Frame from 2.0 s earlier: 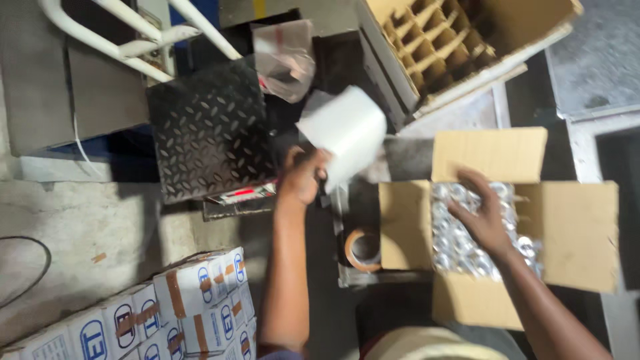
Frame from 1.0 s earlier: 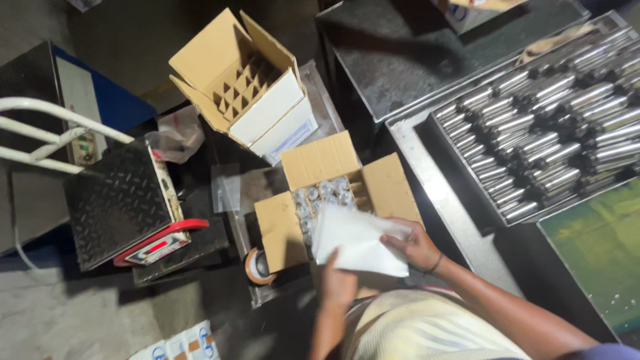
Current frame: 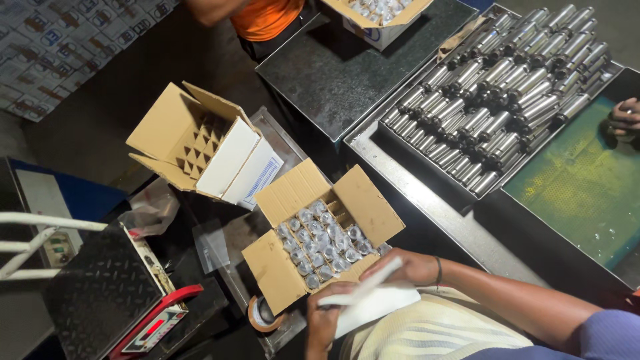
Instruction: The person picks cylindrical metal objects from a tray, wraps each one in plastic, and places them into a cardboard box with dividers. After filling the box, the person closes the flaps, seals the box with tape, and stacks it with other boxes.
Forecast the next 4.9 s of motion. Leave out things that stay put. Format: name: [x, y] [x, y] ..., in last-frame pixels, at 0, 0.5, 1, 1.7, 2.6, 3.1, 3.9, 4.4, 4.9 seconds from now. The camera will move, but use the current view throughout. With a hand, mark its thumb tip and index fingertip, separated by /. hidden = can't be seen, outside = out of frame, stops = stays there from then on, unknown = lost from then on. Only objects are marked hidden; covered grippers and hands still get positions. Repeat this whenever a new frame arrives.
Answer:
stack of white plastic bags: [372, 298] [322, 263] [352, 277] [337, 276] [309, 254] [314, 238] [344, 244] [365, 260] [351, 262]
left hand: [345, 303]/[350, 290] [304, 249]/[306, 236] [356, 276]/[359, 283] [350, 272]/[346, 256] [322, 238]/[307, 230] [290, 219]/[299, 218] [298, 226]/[305, 217] [346, 239]/[352, 234] [358, 232]/[360, 235]
right hand: [388, 279]/[372, 278] [376, 299]/[348, 276] [357, 304]/[353, 305] [347, 293]/[344, 286] [325, 265]/[318, 245] [325, 250]/[320, 240] [363, 257]/[369, 257] [389, 209]/[392, 217] [402, 213]/[403, 222]

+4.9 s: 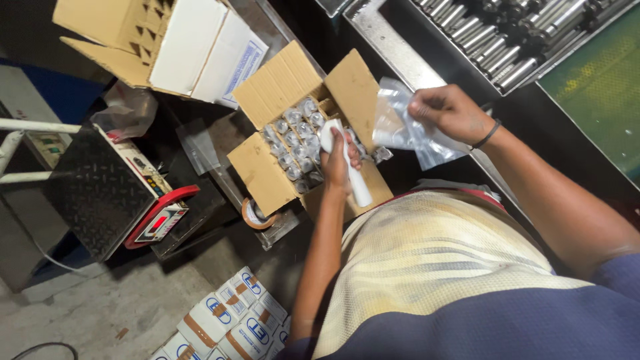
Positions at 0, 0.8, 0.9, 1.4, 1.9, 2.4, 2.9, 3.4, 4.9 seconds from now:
stack of white plastic bags: [346, 163] [337, 146] [340, 146] [370, 158] [328, 197] [328, 201] [334, 182] [321, 156] [331, 181]
shiny metal cylinder: hidden outside outside [390, 125] [385, 178] [350, 118] hidden hidden hidden
shiny metal cylinder: hidden hidden hidden hidden hidden hidden hidden [462, 66] [352, 157]
clear plastic bag: [412, 125] [356, 136] [359, 132] [346, 120] [373, 187] [351, 120] hidden hidden hidden
clear plastic bag: hidden hidden hidden hidden hidden hidden [354, 145] [340, 155] [356, 166]
left hand: [354, 131]/[358, 133] [354, 141]/[338, 143] [358, 142]/[344, 144] [370, 155]/[367, 145] [326, 170]/[326, 166] [320, 181]/[319, 177] [328, 159]/[332, 150] [339, 156]/[328, 153] [322, 152]/[326, 151]
right hand: [406, 109]/[407, 120] outside outside [414, 125]/[403, 142] [392, 183]/[373, 173] [361, 122]/[346, 110] [353, 137]/[355, 141] [446, 66]/[455, 22] [353, 145]/[348, 141]

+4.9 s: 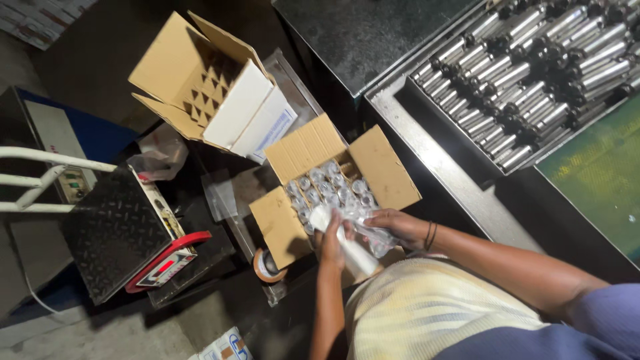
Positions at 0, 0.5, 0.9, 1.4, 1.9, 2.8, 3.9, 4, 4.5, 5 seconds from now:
stack of white plastic bags: [342, 240] [334, 265] [335, 257] [334, 243] [363, 236] [332, 228] [350, 210] [358, 210] [358, 209] [381, 220]
shiny metal cylinder: [364, 219] [342, 169] [339, 166] hidden hidden hidden hidden hidden hidden hidden
shiny metal cylinder: hidden hidden hidden hidden hidden hidden [513, 87] [511, 88] [457, 120] [374, 196]
clear plastic bag: [367, 228] [342, 171] [340, 168] hidden hidden hidden hidden hidden hidden hidden
clear plastic bag: hidden hidden hidden [374, 217] [335, 195] [391, 224] [370, 202] [376, 201] [379, 198] [363, 197]
left hand: [336, 212]/[340, 211] [323, 234]/[326, 238] [329, 242]/[333, 236] [335, 220]/[338, 215] [373, 216]/[368, 208] [346, 217]/[344, 213] [364, 210]/[351, 212] [369, 209]/[358, 210] [371, 206]/[361, 205] [382, 219]/[378, 209]
right hand: [366, 208]/[360, 204] [350, 178]/[341, 167] [344, 182]/[337, 174] [368, 195]/[374, 199] [376, 221]/[364, 201] [394, 210]/[403, 206] [506, 81]/[510, 63] [505, 81]/[499, 70] [451, 118]/[467, 127] [399, 203]/[395, 192]

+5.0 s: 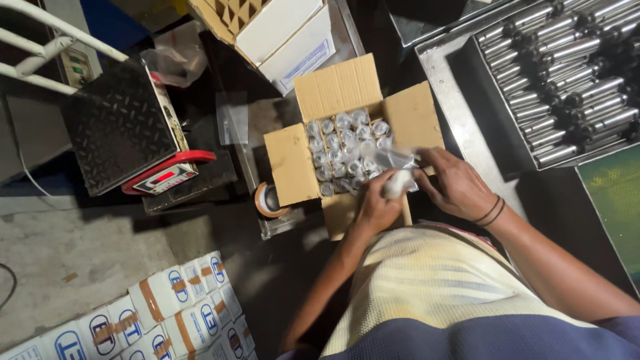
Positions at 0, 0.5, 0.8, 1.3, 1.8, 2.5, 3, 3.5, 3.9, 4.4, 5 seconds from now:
stack of white plastic bags: [397, 184] [317, 210] [329, 226] [329, 227] [285, 217] [321, 211] [334, 201] [336, 197] [339, 201] [346, 205] [357, 203]
white cardboard box of wrapped parts: [352, 150] [352, 150] [352, 150] [360, 160] [346, 195] [347, 199] [348, 195] [347, 193] [347, 195] [352, 198] [354, 192]
open cardboard box of wrapped parts: outside outside outside outside outside outside [329, 110] [315, 107] [308, 127] stops
shiny metal cylinder: [397, 158] [429, 93] [385, 113] hidden hidden hidden hidden hidden hidden hidden hidden
clear plastic bag: [385, 157] [418, 82] [385, 113] hidden hidden hidden hidden hidden hidden hidden hidden
left hand: [399, 183]/[397, 173] [328, 186]/[327, 190] [339, 230]/[329, 220] [342, 202]/[341, 216] [315, 203]/[262, 186] [339, 204]/[331, 180] [348, 194]/[341, 172] [351, 188]/[344, 167] [356, 195]/[347, 171] [365, 200]/[356, 178] [368, 205]/[363, 187]
right hand: [424, 172]/[421, 160] [422, 118]/[434, 100] [431, 116]/[432, 116] [417, 190]/[422, 201] [362, 151]/[373, 133] [385, 203]/[388, 174] [375, 133]/[374, 112] [371, 97]/[381, 60] [433, 111]/[427, 112] [338, 150]/[358, 145] [290, 218]/[286, 203]

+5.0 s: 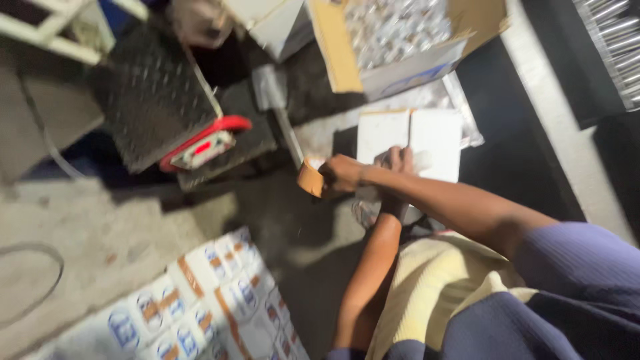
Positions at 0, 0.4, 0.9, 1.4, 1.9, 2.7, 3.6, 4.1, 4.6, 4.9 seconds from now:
stack of white plastic bags: [405, 165] [393, 182] [397, 181] [401, 183] [399, 190] [411, 283] [364, 267] [373, 264] [378, 255] [377, 249]
white cardboard box of wrapped parts: [410, 150] [409, 160] [407, 161] [408, 162] [407, 159] [412, 166] stops
brown tape roll: [313, 177] [419, 141] [417, 142] [413, 104] [410, 113] [413, 272] [363, 235] [366, 235] [364, 234] [360, 232]
left hand: [416, 166]/[412, 147] [419, 177]/[399, 150] [425, 174]/[409, 146] [432, 177]/[399, 160] [435, 177]/[403, 166] [406, 263]/[402, 259] [381, 257]/[369, 249] [387, 247]/[375, 237] [387, 235]/[374, 231] [385, 234]/[375, 230]
right hand: [332, 186]/[327, 170] [432, 145]/[428, 127] [431, 148]/[417, 129] [400, 94]/[401, 93] [403, 121]/[406, 118] [362, 127]/[372, 111] [395, 211]/[384, 201] [393, 247]/[389, 233] [391, 232]/[386, 222] [385, 224]/[384, 218]

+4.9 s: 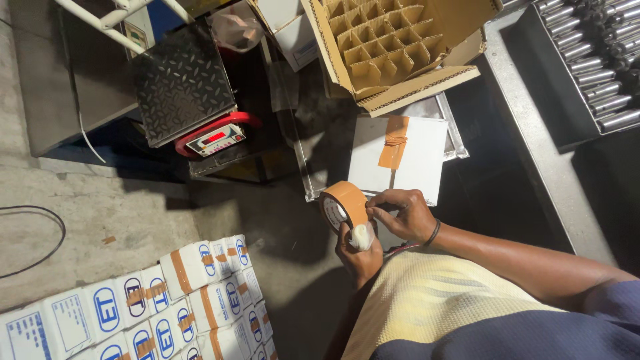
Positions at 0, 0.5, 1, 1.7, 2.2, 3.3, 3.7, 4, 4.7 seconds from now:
stack of white plastic bags: [361, 236] [363, 233] [359, 231] [374, 233] [373, 232] [379, 228] [384, 270] [388, 252] [375, 229]
brown tape roll: [345, 207] [346, 203] [342, 201] [356, 195] [375, 188] [379, 206] [388, 263] [381, 234] [398, 225]
left hand: [370, 223]/[362, 219] [371, 220]/[362, 218] [366, 216]/[358, 213] [382, 219]/[373, 222] [388, 216]/[382, 215] [401, 214]/[391, 216] [403, 268]/[393, 261] [405, 212]/[392, 211] [375, 235]/[372, 226]
right hand: [371, 211]/[370, 206] [373, 208]/[373, 202] [375, 206]/[373, 204] [393, 201]/[388, 195] [385, 205]/[383, 186] [402, 106]/[410, 95] [376, 129]/[379, 120] [364, 132]/[368, 127] [394, 201]/[398, 213]

